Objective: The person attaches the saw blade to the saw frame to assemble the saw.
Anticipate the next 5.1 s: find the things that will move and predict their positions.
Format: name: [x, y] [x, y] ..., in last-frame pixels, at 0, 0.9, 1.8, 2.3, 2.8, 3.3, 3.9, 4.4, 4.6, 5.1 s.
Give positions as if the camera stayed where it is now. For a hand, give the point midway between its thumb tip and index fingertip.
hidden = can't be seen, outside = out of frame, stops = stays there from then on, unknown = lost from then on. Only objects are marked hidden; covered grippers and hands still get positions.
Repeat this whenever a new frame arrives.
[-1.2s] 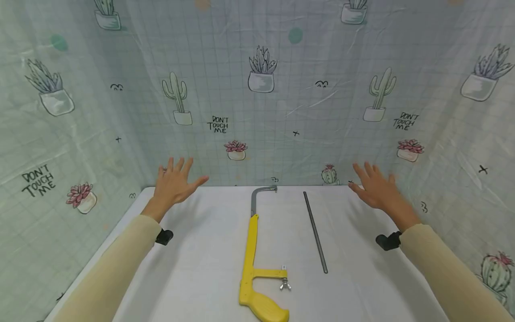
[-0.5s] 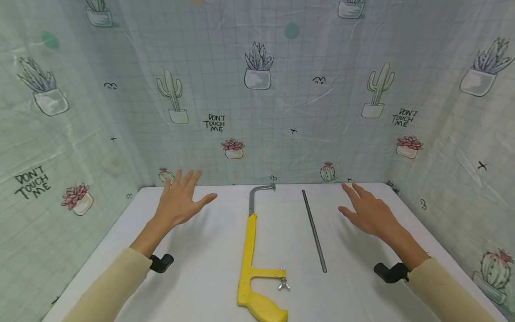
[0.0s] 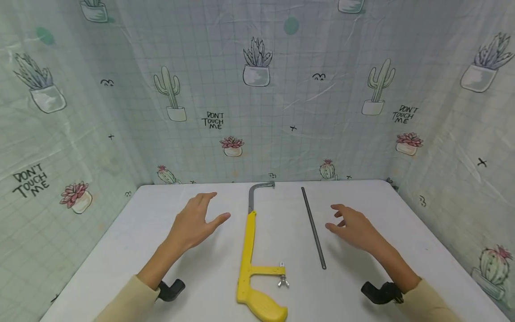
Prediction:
thin metal saw blade: [313, 227] [313, 227] [313, 227] [313, 227] [312, 227] [314, 227] [309, 221] [295, 222] [292, 222] [289, 223]
left hand: [219, 206] [264, 256] [265, 275] stops
right hand: [328, 218] [313, 232] [313, 234] [315, 234] [314, 239] [316, 238] [312, 233] [298, 233] [296, 233] [292, 233]

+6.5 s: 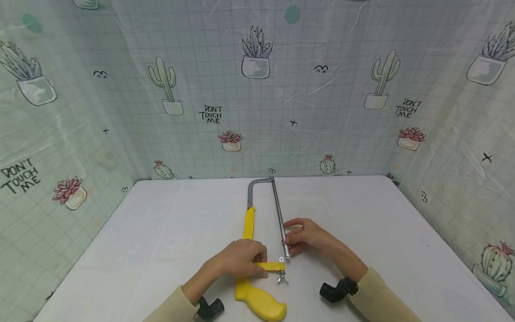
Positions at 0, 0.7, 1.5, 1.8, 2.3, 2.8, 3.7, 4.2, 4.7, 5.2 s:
right hand: [283, 234] [279, 239] [282, 256] [283, 277] [283, 282] [284, 282] [285, 285] [282, 282] [282, 285] [284, 286]

